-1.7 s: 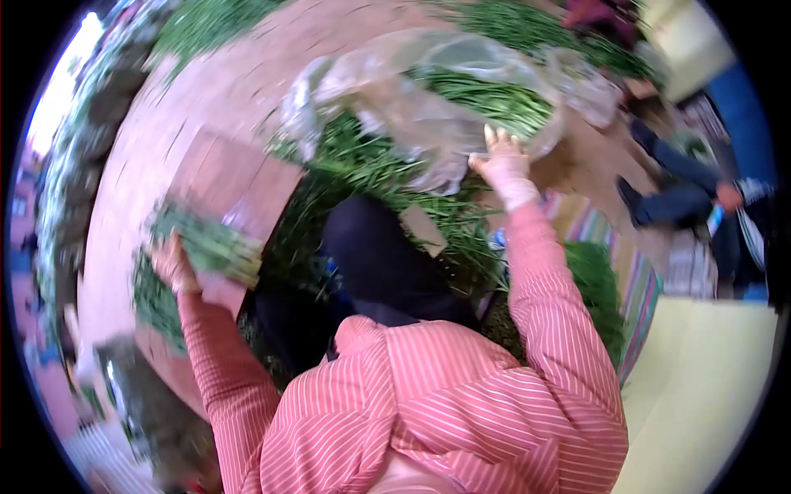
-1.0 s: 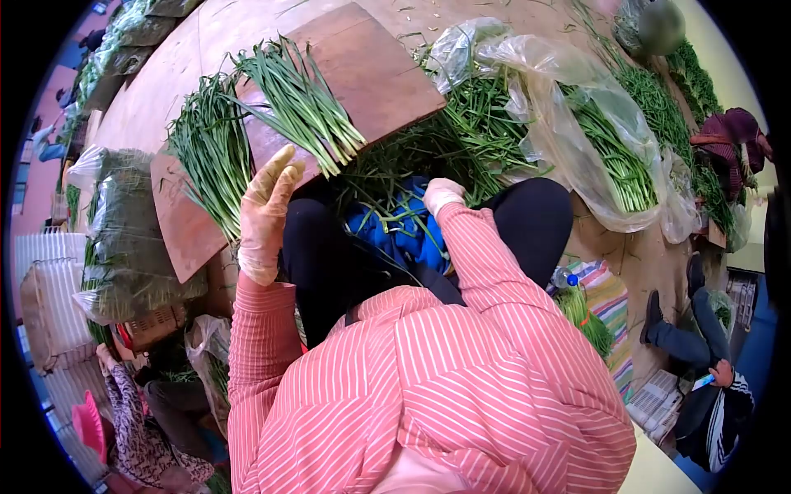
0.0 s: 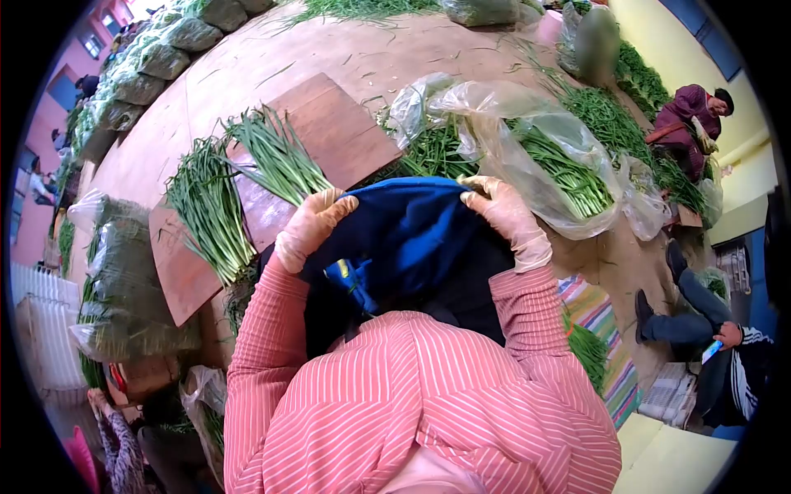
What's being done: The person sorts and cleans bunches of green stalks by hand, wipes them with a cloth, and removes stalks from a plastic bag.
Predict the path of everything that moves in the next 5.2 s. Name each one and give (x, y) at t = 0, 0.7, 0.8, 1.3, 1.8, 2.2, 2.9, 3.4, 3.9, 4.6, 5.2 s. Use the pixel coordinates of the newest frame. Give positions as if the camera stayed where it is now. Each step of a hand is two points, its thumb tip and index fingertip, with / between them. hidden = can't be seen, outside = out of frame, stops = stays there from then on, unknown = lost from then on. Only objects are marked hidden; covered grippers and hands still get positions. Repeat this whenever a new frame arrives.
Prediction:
bunch of green stalks: (282, 158) (282, 158) (282, 158) (276, 161) (276, 163) (278, 163) (276, 163) (272, 158) (273, 163) (275, 138) (284, 145)
blue cloth: (398, 235) (341, 220) (318, 213) (315, 241) (318, 244) (348, 254) (315, 219) (347, 251) (346, 249) (342, 249) (310, 214)
left hand: (357, 203)/(358, 212) (268, 169)/(274, 168) (276, 162)/(277, 151) (298, 169)/(302, 152) (298, 169)/(302, 152) (297, 167)/(301, 150) (298, 169)/(303, 153) (306, 154)/(281, 136) (304, 204)/(260, 180) (288, 162)/(303, 156) (305, 152)/(307, 129)
right hand: (458, 201)/(464, 181) (366, 179)/(399, 130) (334, 179)/(354, 123) (334, 232)/(318, 203) (327, 230)/(320, 218) (352, 260)/(345, 254) (327, 181)/(321, 164) (362, 252)/(342, 231) (355, 255)/(336, 226) (349, 247)/(335, 219) (317, 210)/(309, 171)

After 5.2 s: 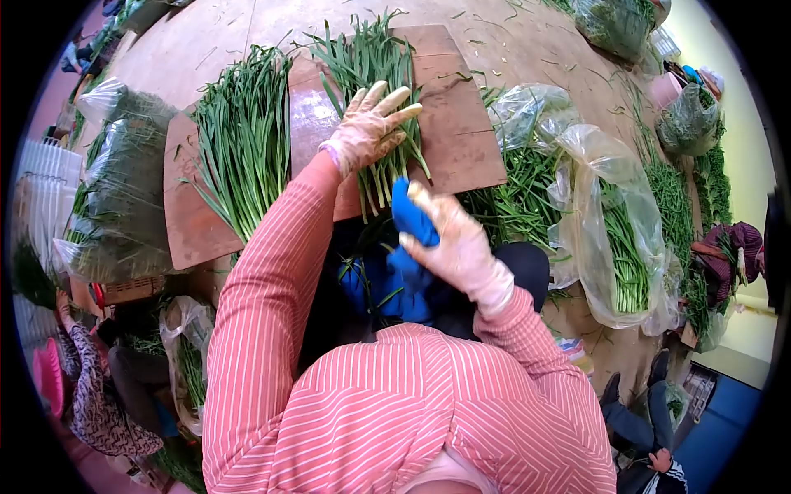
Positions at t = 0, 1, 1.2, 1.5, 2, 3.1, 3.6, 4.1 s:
bunch of green stalks: (376, 109) (370, 112) (373, 109) (373, 113) (390, 115) (427, 139) (427, 143) (420, 140)
blue cloth: (402, 259) (375, 243) (391, 248) (408, 227) (480, 292) (489, 359) (477, 353) (476, 354)
left hand: (403, 132)/(417, 105) (393, 136)/(407, 117) (392, 135)/(407, 118) (392, 136)/(407, 119) (390, 138)/(407, 120) (430, 137)/(427, 147) (457, 153)/(445, 157) (419, 168)/(413, 172)
right hand: (405, 240)/(414, 186) (395, 207)/(392, 179) (397, 217)/(383, 189) (420, 173)/(426, 141) (419, 310)/(414, 273) (452, 298)/(454, 288) (445, 290)/(447, 284) (446, 292)/(448, 287)

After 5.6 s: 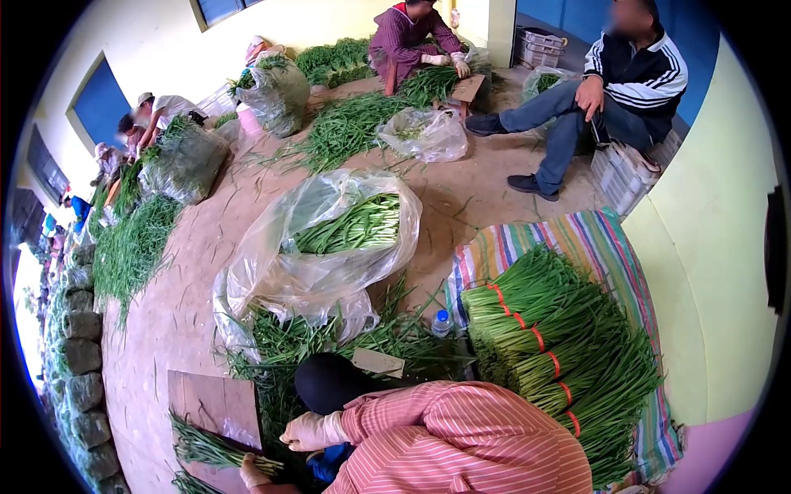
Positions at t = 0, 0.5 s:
bunch of green stalks: (220, 451) (249, 446)
left hand: (249, 454)/(264, 456) (274, 457)/(293, 455)
right hand: (293, 449)/(292, 443) (282, 484)/(294, 486)

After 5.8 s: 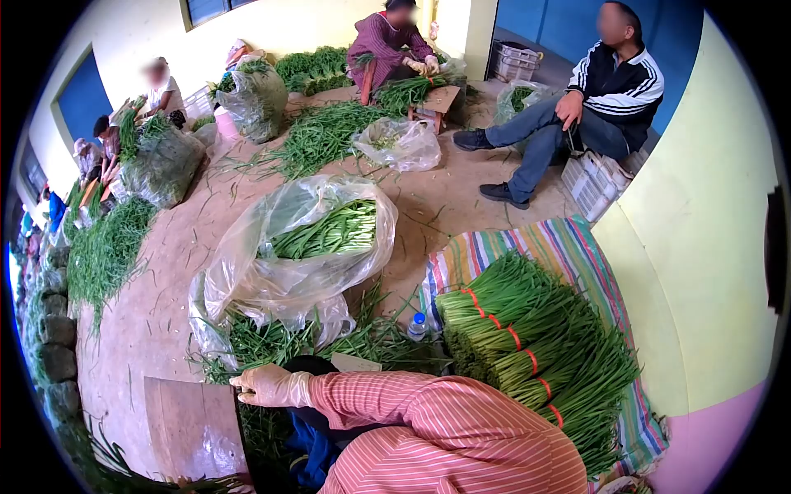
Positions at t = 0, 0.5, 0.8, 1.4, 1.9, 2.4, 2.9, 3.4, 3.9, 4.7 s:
bunch of green stalks: hidden hidden hidden (192, 484) (216, 487) (198, 462) (196, 463) (193, 470) stops
right hand: (244, 398)/(236, 383) (245, 399)/(236, 383) (245, 399)/(236, 383) (245, 400)/(241, 388) (250, 484)/(215, 442) (232, 452)/(225, 429) (249, 457)/(249, 447) outside/(284, 493) (243, 492)/(262, 490) (234, 447)/(225, 435)

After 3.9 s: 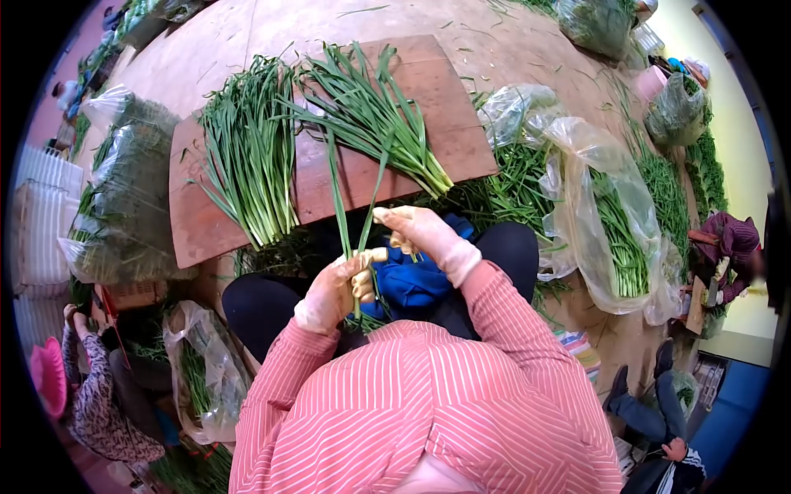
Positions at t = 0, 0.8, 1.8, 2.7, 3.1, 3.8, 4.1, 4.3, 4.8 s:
small bunch of green stalks: (350, 228) (276, 200) (312, 209) (317, 199) (319, 196) (318, 195) (311, 195) (312, 187) (333, 188)
left hand: (363, 254)/(385, 257) (276, 236)/(299, 215) (328, 223)/(350, 213) (342, 223)/(364, 212) (347, 219)/(368, 209) (349, 215)/(363, 209) (336, 206)/(354, 198) (341, 210)/(358, 202) (356, 216)/(377, 211)
right hand: (380, 213)/(384, 232) (433, 185)/(446, 172) (381, 294)/(393, 286) (421, 185)/(432, 185) (427, 173)/(440, 170) (390, 238)/(390, 244) (419, 213)/(436, 218) (421, 196)/(434, 193) (388, 240)/(393, 242)

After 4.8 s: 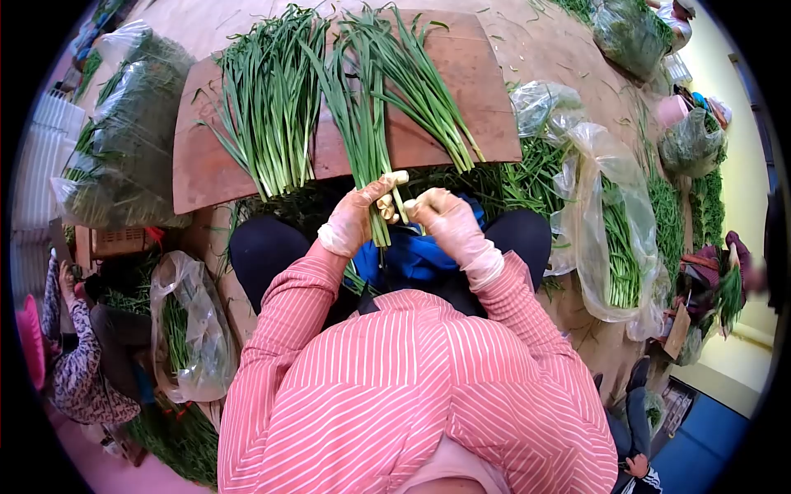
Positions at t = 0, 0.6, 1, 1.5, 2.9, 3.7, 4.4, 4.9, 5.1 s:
small bunch of green stalks: (365, 146) (354, 141) (367, 139) (380, 130) (306, 60) (362, 117) (412, 128) (442, 131) (442, 132)
left hand: (384, 179)/(405, 178) (377, 171)/(399, 167) (394, 172)/(414, 172) (406, 171)/(427, 172) (358, 97)/(361, 86) (382, 109)/(396, 104) (430, 119)/(440, 105) (474, 132)/(471, 111) (476, 141)/(478, 119)
right hand: (412, 209)/(416, 211) (422, 196)/(421, 206) (386, 240)/(407, 232) (396, 232)/(411, 235) (429, 206)/(423, 207) (446, 159)/(442, 188) (524, 180)/(502, 171) (535, 184)/(530, 161) (519, 190)/(513, 180)

